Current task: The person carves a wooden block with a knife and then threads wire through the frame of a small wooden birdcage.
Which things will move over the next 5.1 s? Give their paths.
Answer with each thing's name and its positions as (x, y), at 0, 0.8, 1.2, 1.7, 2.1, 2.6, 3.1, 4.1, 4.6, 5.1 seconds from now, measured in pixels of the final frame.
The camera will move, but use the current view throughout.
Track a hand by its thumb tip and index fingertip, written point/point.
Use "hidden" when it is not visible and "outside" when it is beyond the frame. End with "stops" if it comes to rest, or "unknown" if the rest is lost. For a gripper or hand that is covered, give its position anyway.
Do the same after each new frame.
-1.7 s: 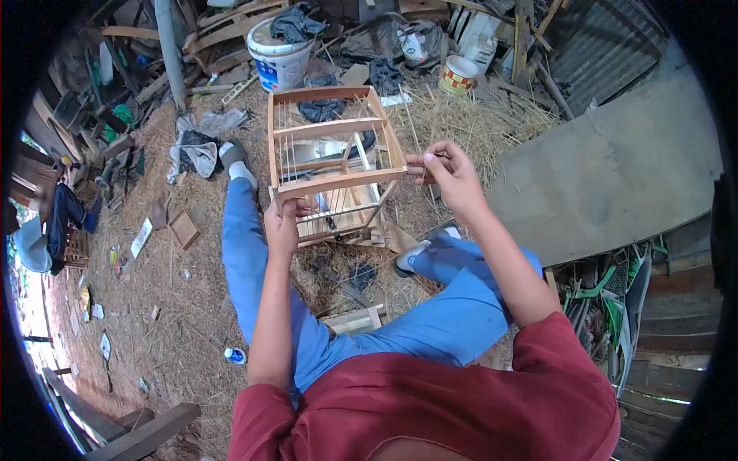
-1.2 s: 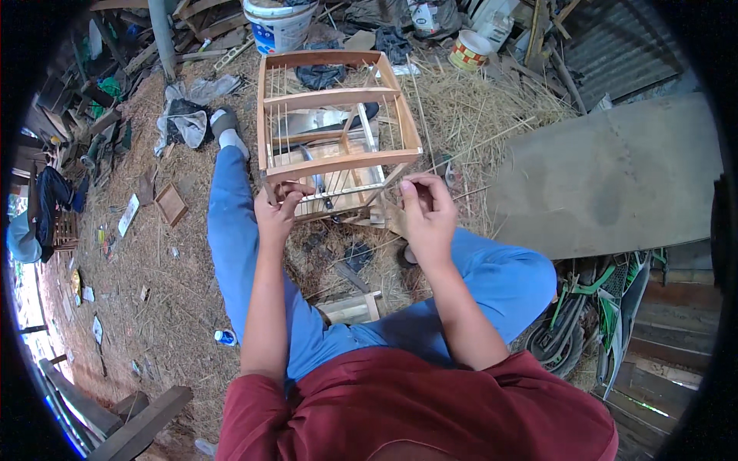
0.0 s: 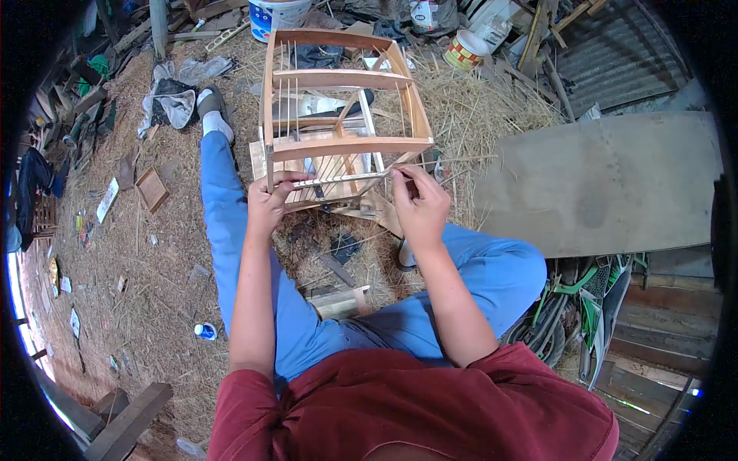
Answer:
thin wire-like cage rod: (417, 165) (399, 170) (392, 177) (391, 171) (391, 169) (389, 178) (387, 174) (384, 171) (380, 170) (377, 172)
left hand: (294, 180)/(302, 178) (292, 181)/(300, 179) (293, 181)/(300, 179) (289, 181)/(297, 178) (285, 179)/(295, 178) (290, 186)/(298, 184) (284, 165)/(283, 171) (312, 194)/(298, 181) (361, 183)/(359, 177) (355, 179)/(355, 177)
right hand: (397, 175)/(399, 170) (394, 172)/(395, 166) (389, 181)/(394, 178) (384, 171)/(390, 163) (377, 171)/(382, 166) (381, 182)/(387, 172) (379, 174)/(381, 171) (385, 161)/(388, 155) (390, 162)/(396, 148) (389, 166)/(394, 153)

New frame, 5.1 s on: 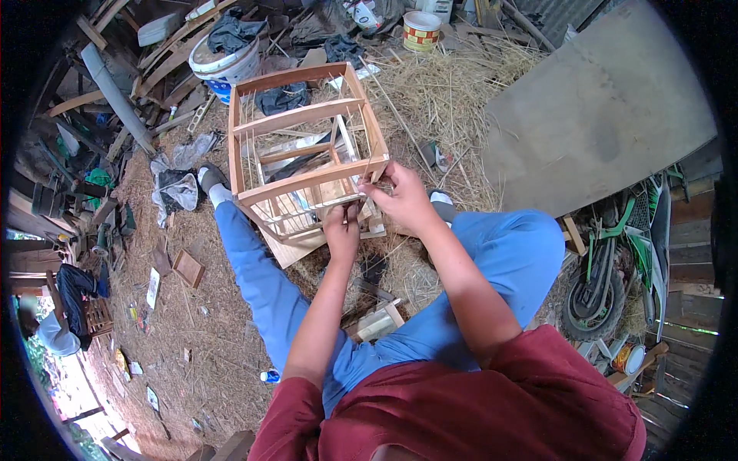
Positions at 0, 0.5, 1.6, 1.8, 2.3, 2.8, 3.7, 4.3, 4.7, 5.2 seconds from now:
left hand: (350, 206)/(351, 203) (349, 213)/(349, 207) (346, 215)/(346, 202) (344, 213)/(345, 199) (343, 212)/(346, 203) (339, 216)/(344, 205) (339, 219)/(343, 207) stops

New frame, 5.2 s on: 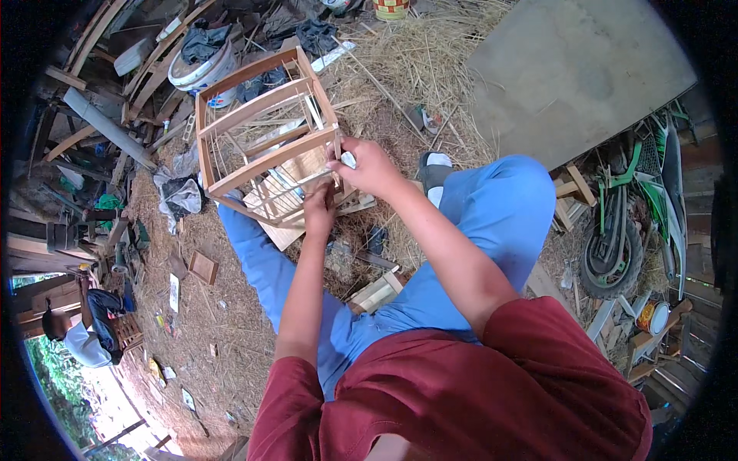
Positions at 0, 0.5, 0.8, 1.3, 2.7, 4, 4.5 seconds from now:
left hand: (328, 200)/(330, 183) (328, 200)/(330, 184) (329, 196)/(331, 181) (329, 198)/(333, 180) (333, 191)/(335, 181) (325, 206)/(322, 195) (330, 185)/(327, 180)
right hand: (330, 166)/(333, 156) (330, 166)/(331, 155) (330, 164)/(331, 153) (332, 164)/(333, 153) (334, 159)/(337, 147) (346, 163)/(347, 143) (342, 159)/(341, 141)

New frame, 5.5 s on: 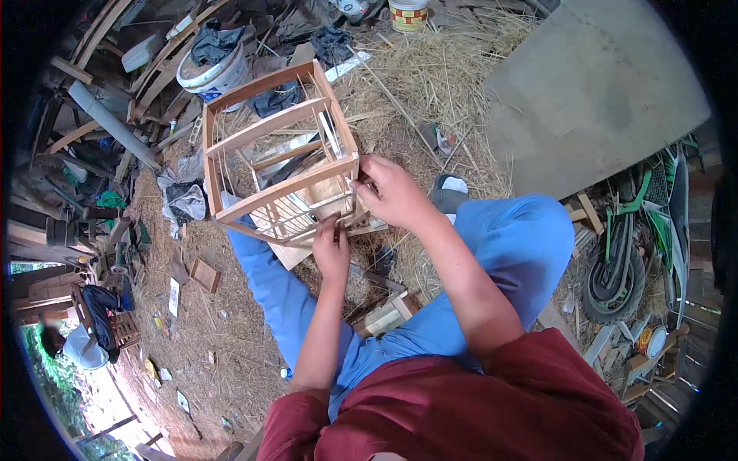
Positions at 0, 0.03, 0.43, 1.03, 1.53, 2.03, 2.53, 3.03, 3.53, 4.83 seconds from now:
left hand: (341, 223)/(338, 215) (342, 223)/(339, 215) (347, 217)/(344, 210) (342, 216)/(341, 210) (342, 205)/(339, 201) (341, 213)/(338, 208) (341, 190)/(337, 183) (340, 189)/(337, 180) (340, 188)/(337, 183) (343, 196)/(335, 188)
right hand: (358, 188)/(354, 168) (358, 188)/(355, 168) (359, 187)/(355, 168) (354, 188)/(355, 171) (359, 182)/(358, 169) (360, 179)/(360, 164) (365, 172)/(367, 157) (366, 172)/(365, 158) (366, 172)/(367, 158) (374, 166)/(373, 153)

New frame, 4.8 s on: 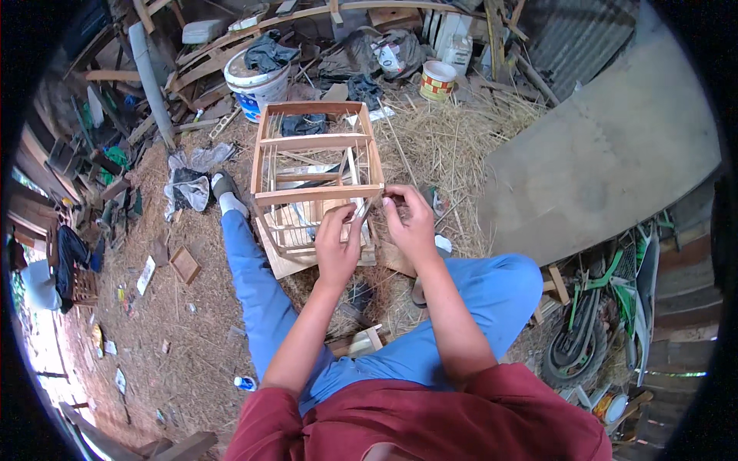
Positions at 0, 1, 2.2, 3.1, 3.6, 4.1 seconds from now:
small wooden birdcage frame: (317, 175) (314, 174) (225, 277) (233, 251) stops
thin wire-like cage rod: (364, 209) (359, 208) (286, 311) (282, 268) (314, 229) (316, 229)
left hand: (354, 219)/(350, 210) (270, 214)/(269, 207) (155, 205)/(156, 181) (261, 230)/(258, 200) (304, 290)/(306, 234) (303, 294)/(306, 237)
right hand: (388, 200)/(390, 189) (374, 173)/(373, 162) (352, 224)/(344, 211) (334, 186)/(331, 182) (342, 192)/(337, 189) (342, 195)/(336, 192)

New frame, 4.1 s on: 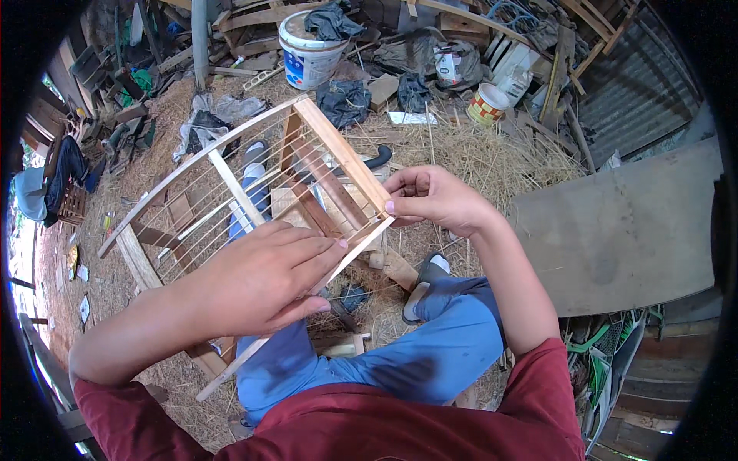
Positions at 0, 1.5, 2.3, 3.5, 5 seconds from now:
small wooden birdcage frame: (251, 228) (253, 207) (248, 207) (247, 209) (259, 210)
thin wire-like cage rod: (352, 236) (358, 226) (358, 225) (361, 222) (372, 223)
left hand: (323, 306)/(343, 246) (348, 234)/(346, 234) (351, 233)/(349, 235) (355, 225)/(350, 232) (367, 228)/(360, 233)
right hand: (388, 207)/(379, 199) (376, 219)/(365, 209) (372, 221)/(367, 209) (374, 221)/(370, 209) (390, 224)/(394, 218)

